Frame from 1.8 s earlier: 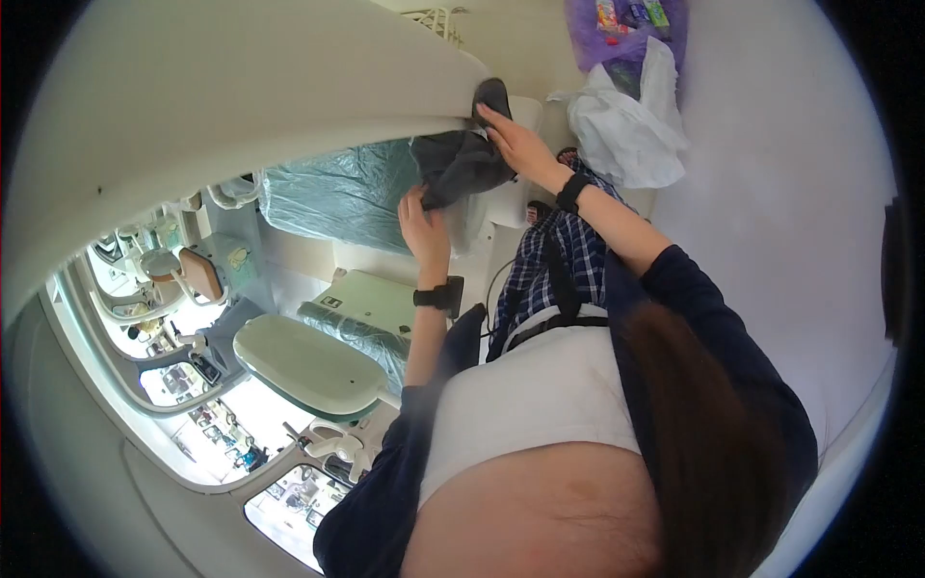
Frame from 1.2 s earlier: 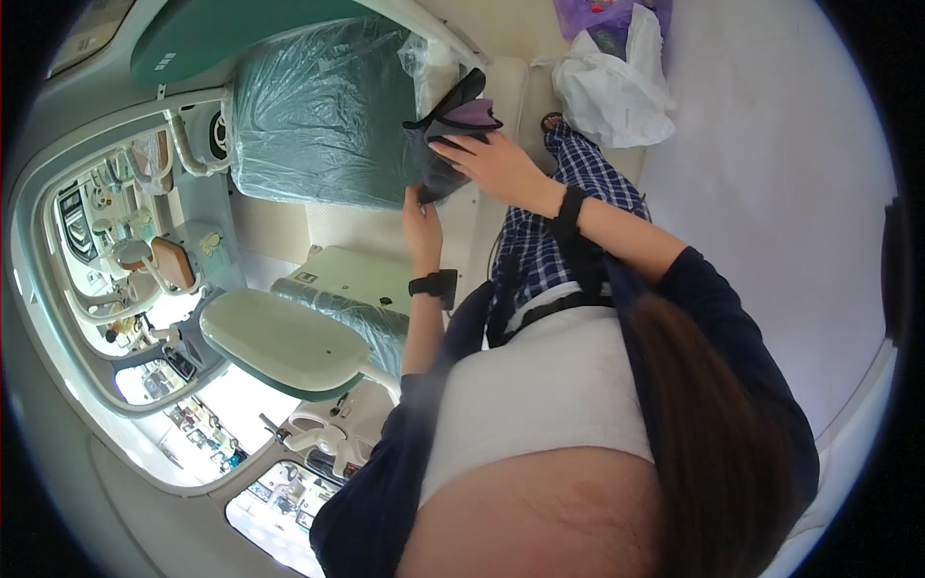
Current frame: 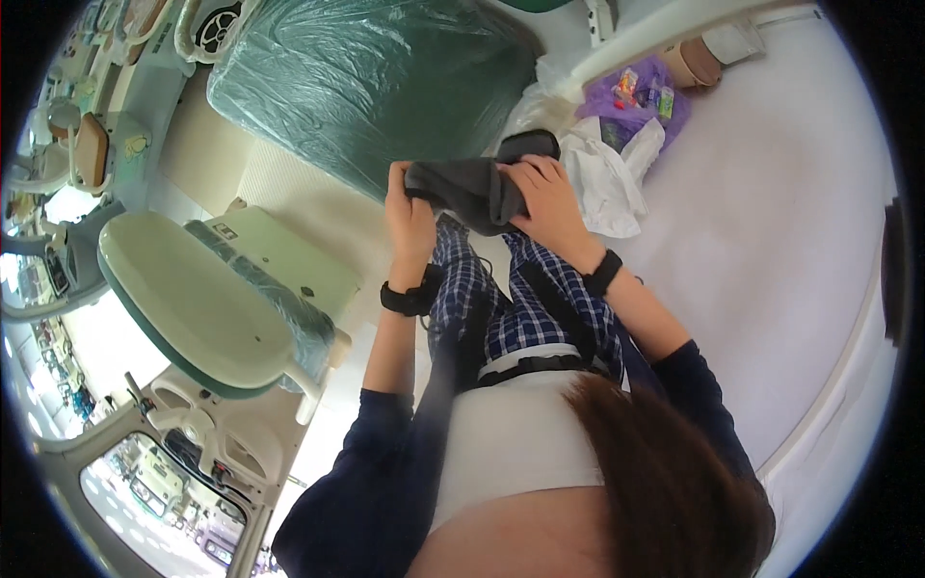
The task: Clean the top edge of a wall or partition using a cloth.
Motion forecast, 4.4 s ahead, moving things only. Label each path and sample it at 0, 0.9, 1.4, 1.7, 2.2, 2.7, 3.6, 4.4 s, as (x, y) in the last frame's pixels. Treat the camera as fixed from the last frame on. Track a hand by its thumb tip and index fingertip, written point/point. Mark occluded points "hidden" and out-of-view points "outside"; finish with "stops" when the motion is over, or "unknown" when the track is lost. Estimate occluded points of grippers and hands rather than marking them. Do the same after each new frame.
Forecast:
gray and purple cleaning cloth: (471, 189) (541, 229) (595, 313) (549, 309) (518, 330) (501, 332) (577, 341) (630, 247)
left hand: (414, 195)/(423, 170) (546, 166)/(521, 89) (543, 109)/(507, 79) (547, 116)/(518, 77) (560, 136)/(549, 90) (566, 107)/(547, 65) (585, 144)/(572, 94) (561, 243)/(631, 206)
right hand: (512, 212)/(501, 170) (567, 225)/(581, 216) (610, 304)/(616, 306) (568, 322)/(569, 327) (532, 346)/(530, 351) (516, 345)/(513, 349) (584, 360)/(585, 359) (635, 266)/(674, 288)

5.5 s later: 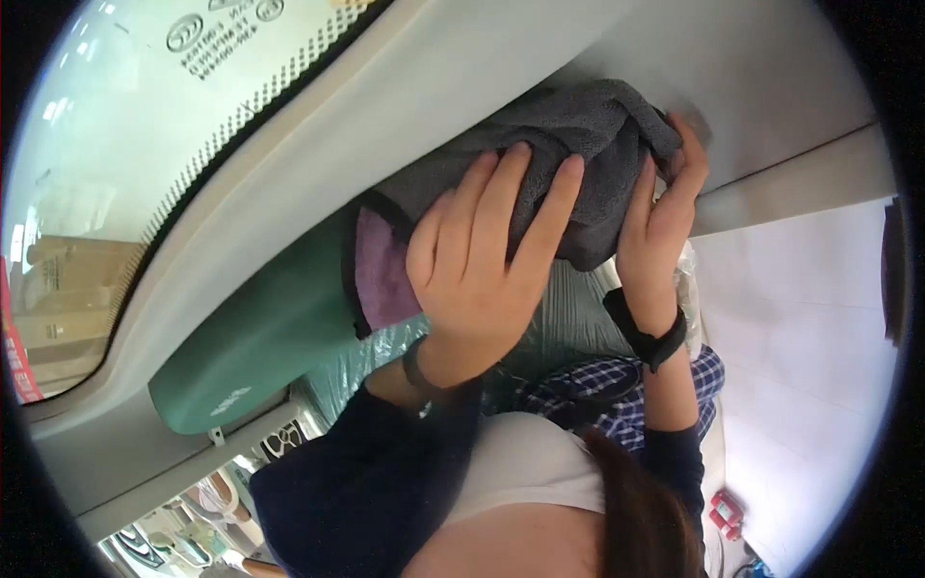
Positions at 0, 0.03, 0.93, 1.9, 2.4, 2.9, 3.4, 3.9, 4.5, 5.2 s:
gray and purple cleaning cloth: (546, 162) (545, 160) (441, 164) (191, 375) (525, 155) (214, 359) (495, 212) (493, 244) (559, 121) (535, 149)
left hand: (546, 221)/(554, 173) (550, 221)/(551, 174) (454, 208)/(435, 171) (234, 361)/(190, 369) (531, 210)/(508, 164) (258, 345)/(203, 353) (512, 222)/(487, 187) (492, 266)/(488, 239) (567, 169)/(560, 109) (517, 190)/(529, 128)
right hand: (649, 161)/(668, 119) (649, 159)/(671, 120) (508, 186)/(500, 131) (242, 381)/(205, 372) (575, 222)/(596, 165) (280, 373)/(238, 388) (563, 232)/(535, 207) (526, 261)/(517, 237) (593, 178)/(609, 115) (548, 220)/(592, 140)

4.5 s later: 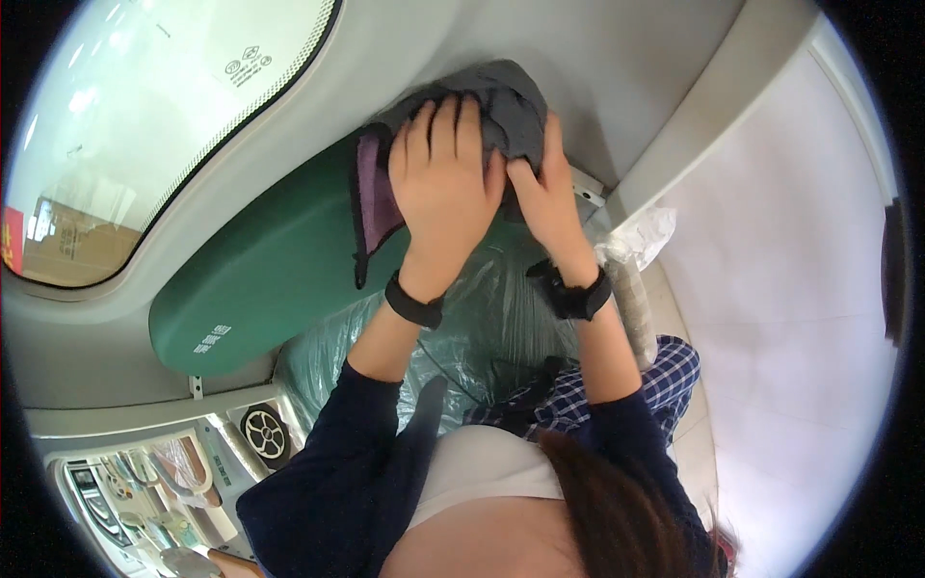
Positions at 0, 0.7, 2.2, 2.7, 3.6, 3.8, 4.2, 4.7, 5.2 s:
gray and purple cleaning cloth: (477, 116) (450, 133) (565, 177) (650, 157) hidden (696, 15) (662, 126) (632, 142) (726, 5)
left hand: (485, 152)/(469, 103) (441, 166)/(439, 115) (566, 247)/(572, 228) (668, 216)/(666, 180) unknown
right hand: (512, 160)/(527, 110) (466, 190)/(499, 125) (572, 259)/(577, 221) (686, 240)/(709, 197) unknown

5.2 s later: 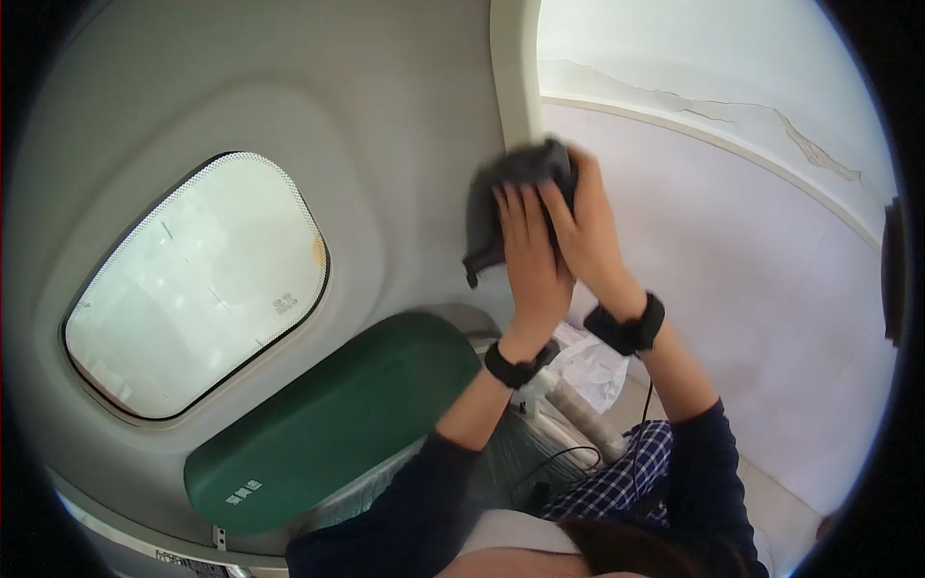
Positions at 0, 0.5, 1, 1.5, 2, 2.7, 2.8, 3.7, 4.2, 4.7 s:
gray and purple cleaning cloth: (516, 191) (524, 346) (376, 346) (473, 321) (369, 449) (449, 431) (450, 428) (441, 426) (582, 422) (569, 419)
left hand: (568, 242)/(532, 193) (548, 381)/(536, 348) (394, 384)/(385, 354) (490, 353)/(484, 339) (395, 458)/(384, 440) (463, 434)/(461, 417) (460, 433)/(458, 415) (477, 438)/(467, 420) (589, 457)/(590, 429) (601, 441)/(592, 437)
right hand: (552, 193)/(565, 157) (544, 354)/(557, 342) (409, 361)/(403, 319) (497, 347)/(507, 325) (407, 448)/(381, 429) (488, 415)/(478, 391) (487, 417)/(476, 394) (479, 436)/(470, 408) (610, 455)/(617, 421) (599, 463)/(621, 437)

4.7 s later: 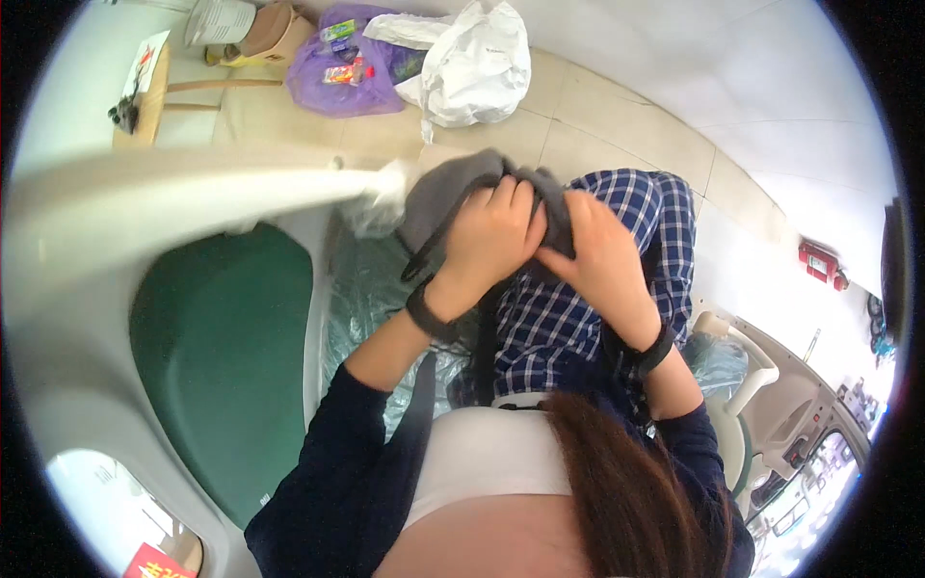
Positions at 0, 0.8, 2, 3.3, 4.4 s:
gray and purple cleaning cloth: (470, 195) (410, 303) outside outside outside
left hand: (535, 211)/(520, 210) (458, 325)/(446, 304) outside unknown
right hand: (547, 251)/(567, 204) (484, 334)/(476, 296) outside outside (752, 46)/(738, 24)

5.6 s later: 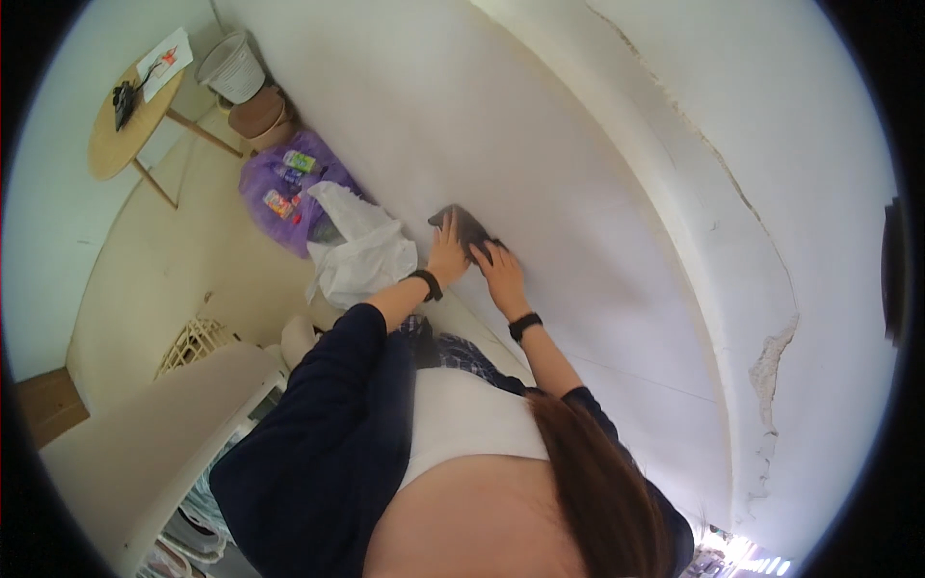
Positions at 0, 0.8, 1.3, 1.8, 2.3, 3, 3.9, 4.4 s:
gray and purple cleaning cloth: (464, 228) (473, 193) (570, 217) (612, 308) (586, 323) (602, 299) (622, 341) (640, 365)
left hand: (475, 253)/(466, 226) (479, 218)/(477, 175) (575, 250)/(580, 187) (613, 336)/(640, 324) (578, 343)/(601, 342) (589, 303)/(603, 271) (607, 346)/(625, 331) (603, 358)/(629, 353)
right hand: (487, 267)/(474, 242) (500, 249)/(492, 222) (576, 281)/(581, 261) (626, 359)/(634, 363) (598, 375)/(606, 365) (601, 359)/(625, 348) (642, 380)/(660, 376) (644, 401)/(679, 397)

